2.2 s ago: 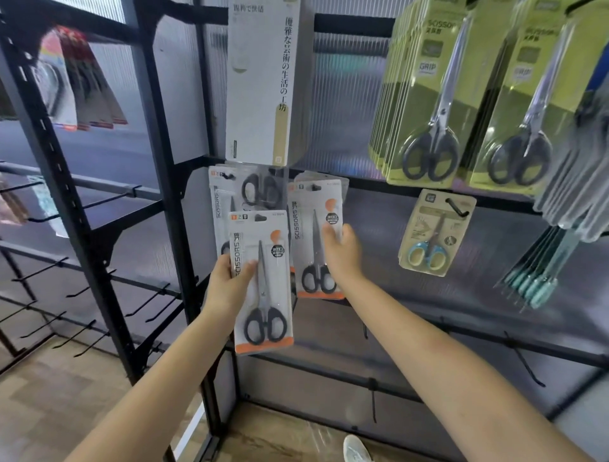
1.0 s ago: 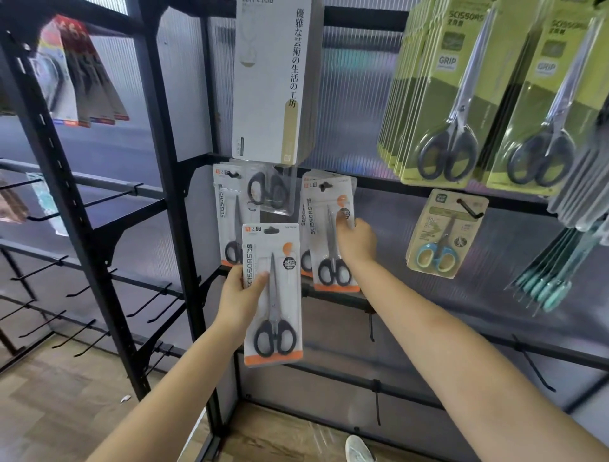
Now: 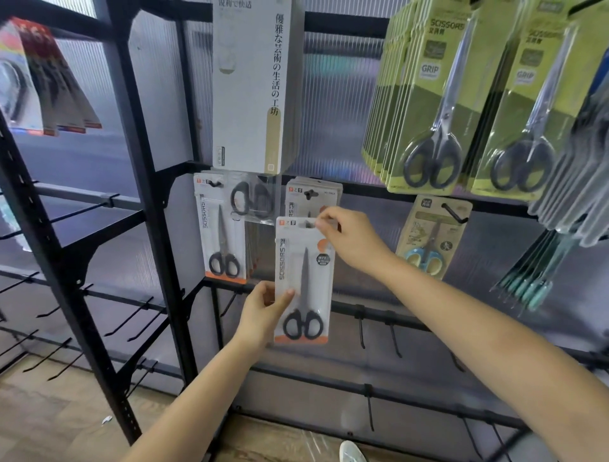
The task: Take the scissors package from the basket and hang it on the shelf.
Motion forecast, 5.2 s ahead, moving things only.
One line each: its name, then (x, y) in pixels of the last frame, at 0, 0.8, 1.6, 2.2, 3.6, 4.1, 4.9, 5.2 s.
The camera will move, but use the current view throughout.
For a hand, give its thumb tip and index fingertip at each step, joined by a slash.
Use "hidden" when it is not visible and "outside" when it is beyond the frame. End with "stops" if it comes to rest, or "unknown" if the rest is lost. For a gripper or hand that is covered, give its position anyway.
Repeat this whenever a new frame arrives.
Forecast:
white and orange scissors package: (304, 281) (308, 248) (308, 236) stops
left hand: (292, 287)/(287, 289) (291, 259)/(287, 259) (290, 265)/(279, 267) (418, 357)/(400, 335) outside outside outside outside
right hand: (318, 219)/(315, 223) (324, 190)/(326, 195) (329, 251)/(331, 226) (466, 356)/(479, 319) unknown

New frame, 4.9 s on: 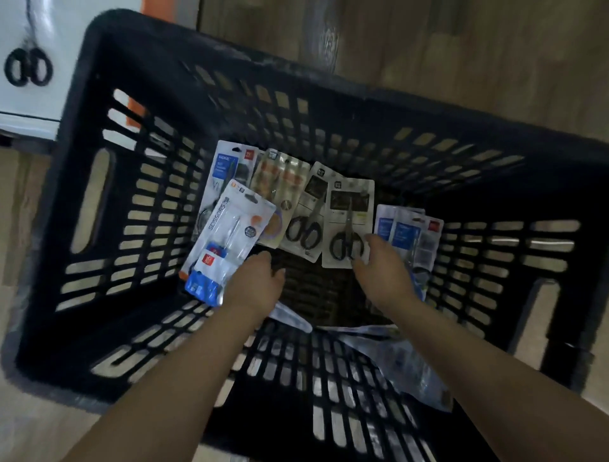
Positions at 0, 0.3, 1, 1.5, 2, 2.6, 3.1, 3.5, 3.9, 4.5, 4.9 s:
cream package of black scissors: (348, 223) (348, 223) (363, 234) (363, 245) (367, 247) hidden hidden hidden hidden hidden hidden
cream package of black scissors: (311, 211) (311, 211) (329, 210) (327, 226) (271, 232) hidden hidden hidden hidden hidden hidden
left hand: (281, 267)/(272, 276) (327, 232)/(314, 216) (337, 235)/(300, 199) (314, 221)/(313, 222) (264, 216)/(263, 216) unknown
right hand: (355, 252)/(360, 243) (340, 225)/(367, 205) (353, 231)/(378, 224) (374, 233)/(374, 229) (370, 211)/(392, 206) unknown

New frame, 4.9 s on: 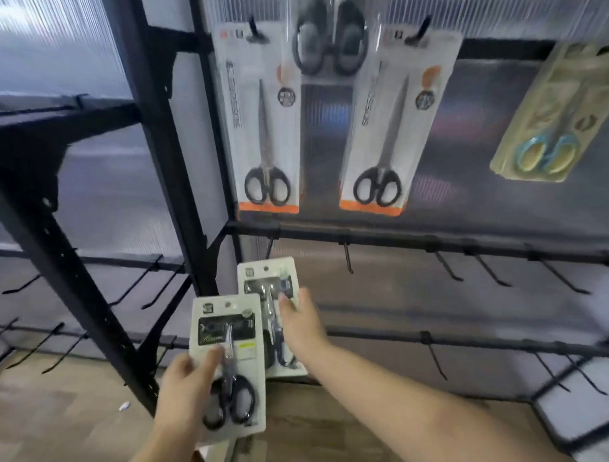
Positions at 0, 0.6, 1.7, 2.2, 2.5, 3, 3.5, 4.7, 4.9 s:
cream package of black scissors: (271, 316) (270, 301) (260, 250) (260, 250) (260, 250) (260, 250) hidden hidden hidden
cream package of black scissors: (228, 368) (229, 354) (259, 333) (264, 308) (264, 307) (269, 298) (270, 264) hidden hidden
left hand: (221, 342)/(217, 358) (220, 335)/(219, 342) (248, 314)/(248, 322) (245, 307)/(241, 320) (243, 307)/(239, 320) (247, 314)/(242, 307) (250, 316)/(246, 306) outside outside
right hand: (283, 290)/(285, 302) (285, 277)/(287, 288) (272, 279)/(272, 278) (273, 256)/(273, 256) (273, 257)/(273, 257) (280, 253)/(279, 250) (290, 248)/(282, 241) outside outside

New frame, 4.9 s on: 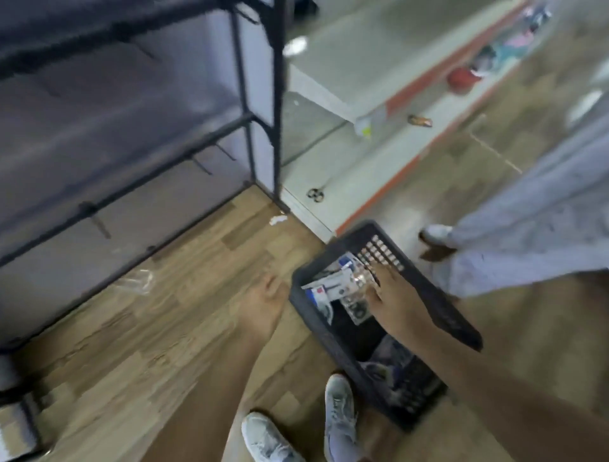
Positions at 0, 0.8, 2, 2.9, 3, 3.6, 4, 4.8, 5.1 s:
cream package of black scissors: (358, 307) (358, 307) (358, 307) (370, 315) (373, 315) (382, 329) (404, 336) (526, 11) (172, 139)
beige package of blue scissors: hidden (353, 293) (353, 293) (361, 301) (363, 301) (372, 300) (378, 297) (327, 74) outside
left hand: (285, 281)/(292, 281) (391, 299)/(390, 297) (370, 295)/(369, 280) (371, 294)/(369, 295) (373, 294)/(371, 296) (382, 293)/(381, 292) (388, 287)/(391, 286) outside outside
right hand: (366, 285)/(369, 266) (444, 307)/(447, 297) (376, 309)/(378, 310) (379, 307)/(377, 310) (381, 307)/(378, 309) (394, 321)/(391, 329) (417, 324)/(412, 331) outside (134, 51)/(176, 82)

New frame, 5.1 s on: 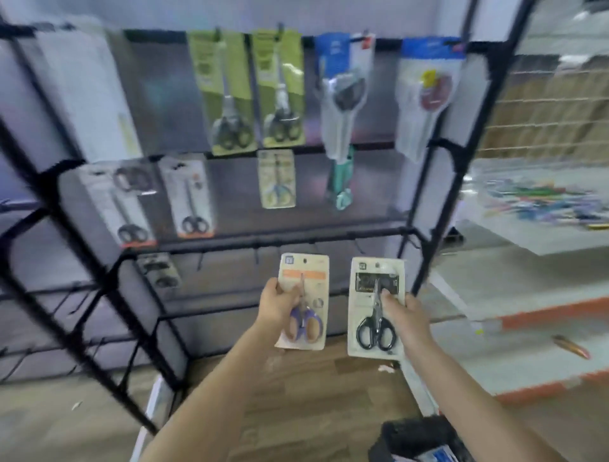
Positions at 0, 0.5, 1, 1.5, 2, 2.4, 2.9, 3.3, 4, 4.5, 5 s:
cream package of black scissors: (376, 308) (230, 372) (171, 324) (159, 304) (165, 295) (166, 289) (156, 277) stops
beige package of blue scissors: (304, 301) (140, 374) (89, 357) (106, 350) (116, 349) (111, 340) (119, 336) (123, 335) (228, 273) (283, 273) (233, 293)
left hand: (298, 284)/(291, 289) (133, 356)/(125, 362) (76, 344)/(70, 345) (98, 335)/(89, 341) (106, 338)/(101, 342) (100, 330)/(94, 334) (109, 325)/(104, 327) (115, 317)/(107, 322) (223, 253)/(214, 258) (271, 271)/(262, 279) (223, 290)/(218, 296)
right hand: (382, 292)/(385, 295) (228, 351)/(240, 354) (168, 307)/(171, 310) (154, 290)/(160, 292) (159, 284)/(166, 286) (166, 278)/(172, 281) (160, 281)/(157, 264) (133, 280)/(140, 265) (233, 227)/(232, 230) (284, 235)/(286, 236) (237, 257)/(237, 258)

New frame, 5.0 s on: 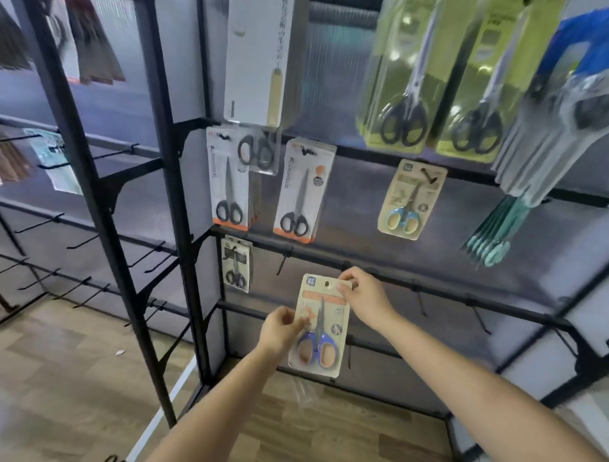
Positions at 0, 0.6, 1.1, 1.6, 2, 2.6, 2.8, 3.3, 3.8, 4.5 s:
beige package of blue scissors: (320, 325) (271, 300) (272, 294) (275, 292) (279, 271) (279, 270) (279, 270) (279, 270) hidden hidden
left hand: (307, 314)/(300, 320) (262, 292)/(257, 297) (263, 289)/(259, 295) (262, 284)/(260, 292) (267, 275)/(278, 269) (319, 262)/(317, 242) (358, 267)/(357, 247) outside/(421, 461) outside outside
right hand: (338, 281)/(338, 282) (289, 271)/(287, 270) (284, 272)/(283, 272) (288, 267)/(290, 269) (290, 274)/(290, 259) (336, 257)/(344, 233) (386, 266)/(399, 242) outside outside outside

